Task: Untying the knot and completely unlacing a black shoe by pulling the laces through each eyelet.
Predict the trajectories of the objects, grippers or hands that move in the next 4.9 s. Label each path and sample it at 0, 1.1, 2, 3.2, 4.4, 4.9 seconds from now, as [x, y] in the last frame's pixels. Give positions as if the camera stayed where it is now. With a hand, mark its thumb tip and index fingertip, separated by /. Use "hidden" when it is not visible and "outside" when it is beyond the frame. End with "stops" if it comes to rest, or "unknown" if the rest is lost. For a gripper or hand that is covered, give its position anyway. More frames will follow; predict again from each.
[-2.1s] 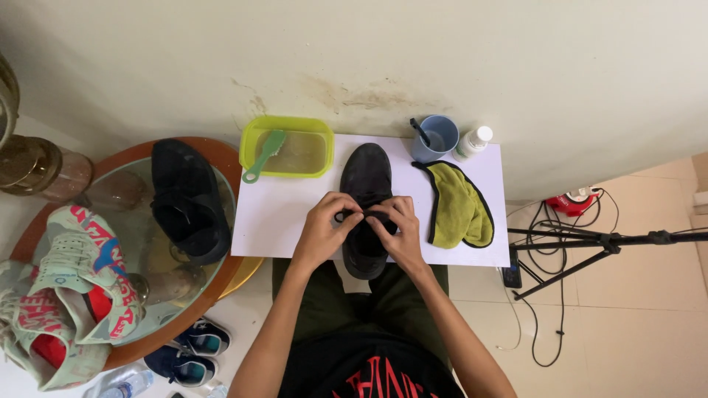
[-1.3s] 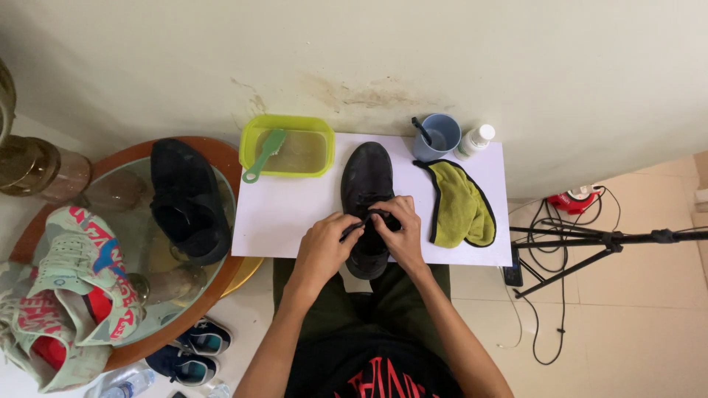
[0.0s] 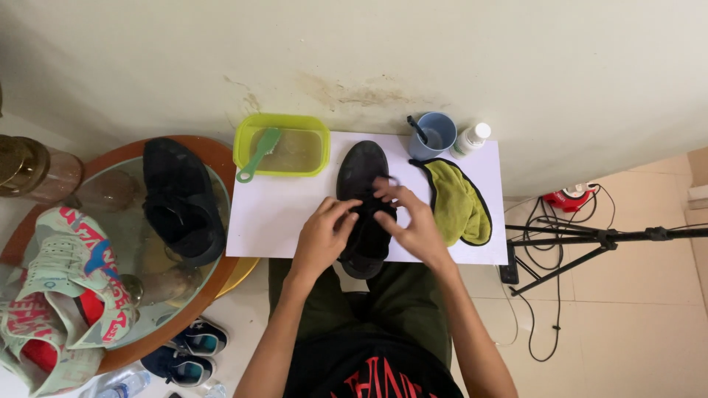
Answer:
black shoelace: [376, 197] [373, 204] [324, 223] [330, 204] [309, 207] [309, 207]
left hand: [354, 212]/[360, 205] [359, 224]/[349, 209] [327, 219]/[329, 214] [345, 203]/[351, 202] [351, 216]/[350, 209] [351, 216]/[349, 210]
right hand: [373, 218]/[376, 190] [404, 199]/[400, 201] [379, 229]/[363, 195] [366, 206]/[364, 205] [365, 221]/[367, 218] [357, 220]/[358, 221]

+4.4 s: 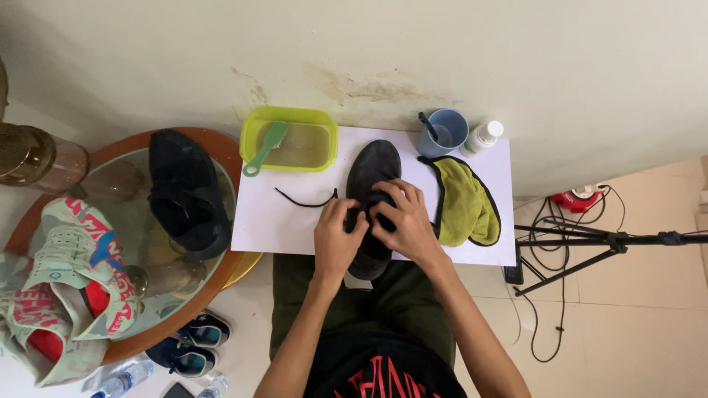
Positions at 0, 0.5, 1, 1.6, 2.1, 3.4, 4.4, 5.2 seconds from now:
right hand: [373, 219]/[375, 216] [364, 218]/[365, 219] [370, 222]/[367, 227] [371, 230]/[372, 233] [362, 216]/[367, 215] [373, 215]/[372, 210] [372, 225]/[377, 229] [393, 215]/[381, 214]

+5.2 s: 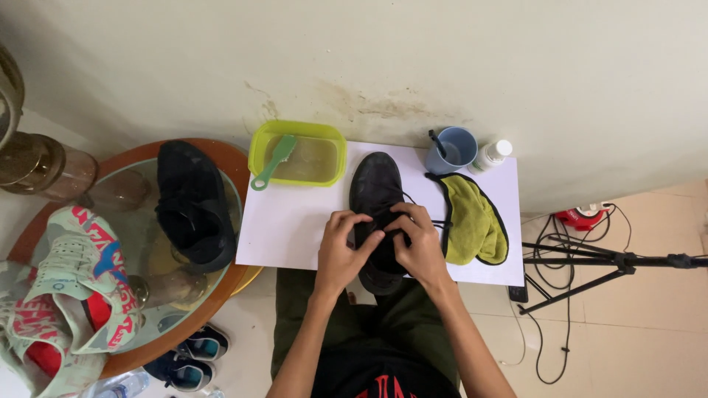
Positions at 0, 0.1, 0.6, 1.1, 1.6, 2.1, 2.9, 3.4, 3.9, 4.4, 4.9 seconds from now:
black shoelace: [391, 202] [391, 202] [391, 202] [391, 202] [393, 204] [382, 210] [375, 211] [373, 211] [371, 210] [366, 210] [361, 211]
left hand: [382, 231]/[371, 221] [377, 233]/[369, 223] [361, 222]/[358, 225] [371, 218]/[370, 216] [370, 215]/[371, 215] [364, 208]/[361, 207] [373, 214]/[358, 207] [364, 214]/[359, 218] [369, 219]/[358, 215] [350, 207]/[351, 210] [357, 212]/[358, 216]
right hand: [401, 232]/[390, 231] [402, 229]/[393, 230] [392, 226]/[393, 226] [389, 220]/[395, 225] [398, 219]/[398, 231] [385, 229]/[387, 226] [392, 227]/[390, 224] stops

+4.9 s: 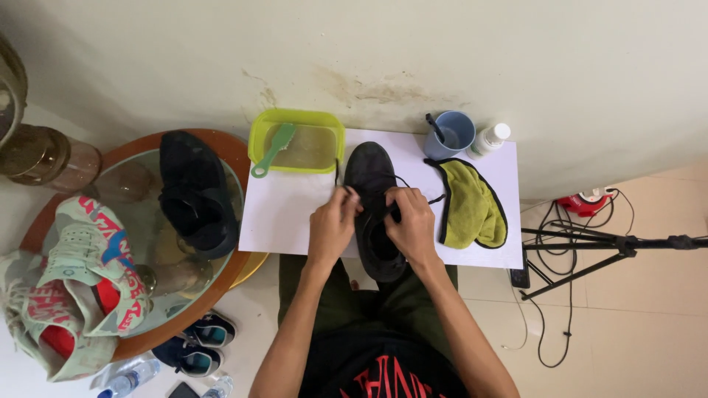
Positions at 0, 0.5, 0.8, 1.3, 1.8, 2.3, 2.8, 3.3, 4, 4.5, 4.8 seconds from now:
black shoelace: [358, 193] [351, 202] [336, 200] [342, 200] [378, 201] stops
left hand: [355, 196]/[357, 200] [347, 207]/[348, 216] [329, 207]/[335, 224] [376, 216]/[394, 203] [367, 218]/[374, 213] [383, 224]/[382, 223] [377, 220]/[377, 218] [383, 228]/[380, 223] [377, 222]/[376, 219] stops
right hand: [391, 209]/[390, 207] [391, 213]/[386, 204] [401, 213]/[394, 194] [403, 220]/[403, 183] [391, 224]/[389, 201] [393, 227]/[397, 204] [382, 233]/[387, 216] [394, 225]/[391, 216] [391, 226]/[393, 218] [390, 226]/[390, 220] [394, 224]/[392, 214]

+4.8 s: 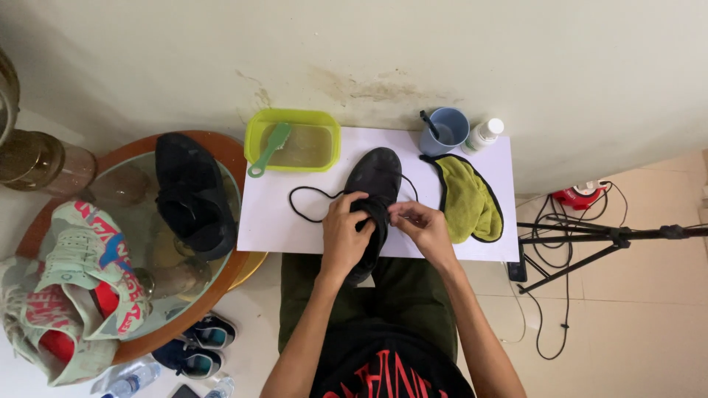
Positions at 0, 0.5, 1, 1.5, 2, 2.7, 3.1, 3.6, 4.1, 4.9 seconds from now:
left hand: [372, 220]/[371, 220] [386, 213]/[378, 219] [384, 210]/[374, 224] [377, 218]/[375, 218] [377, 217]/[375, 216] [375, 213]/[371, 217] [374, 217]/[370, 214] [373, 224]/[371, 222] [373, 227]/[373, 226] [381, 214]/[373, 212]
right hand: [391, 220]/[388, 210] [391, 217]/[392, 203] [390, 213]/[393, 204] [381, 225]/[387, 211] [386, 223]/[390, 211] [386, 214]/[385, 210] [390, 213]/[388, 211] [389, 213]/[390, 212] [388, 214]/[387, 213] [392, 206]/[389, 212]

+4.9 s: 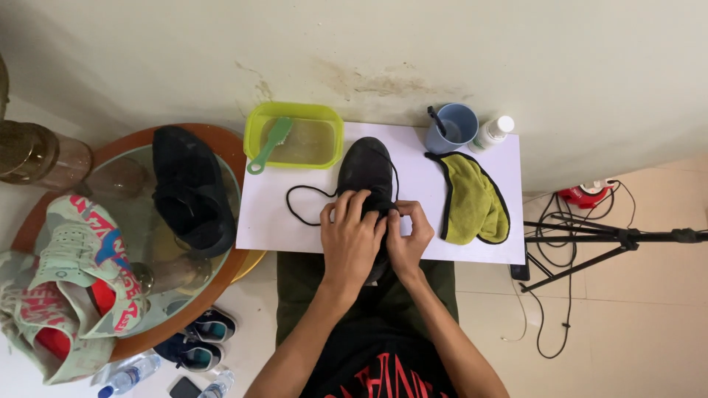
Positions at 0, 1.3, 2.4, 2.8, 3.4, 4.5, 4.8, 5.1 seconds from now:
black shoelace: [372, 198] [373, 196] [333, 197] [335, 196] [336, 197] [364, 192] stops
left hand: [385, 216]/[376, 213] [383, 214]/[381, 207] [368, 200]/[379, 208] [378, 215]/[380, 215] [373, 222]/[373, 188] [373, 210]/[377, 203] [374, 213]/[373, 206] [371, 215]/[368, 208]
right hand: [396, 207]/[393, 213] [399, 205]/[395, 214] [404, 206]/[395, 212] [408, 202]/[399, 205] [383, 206]/[386, 193] [384, 199]/[384, 191] [382, 192]/[380, 185] [389, 177]/[386, 174]

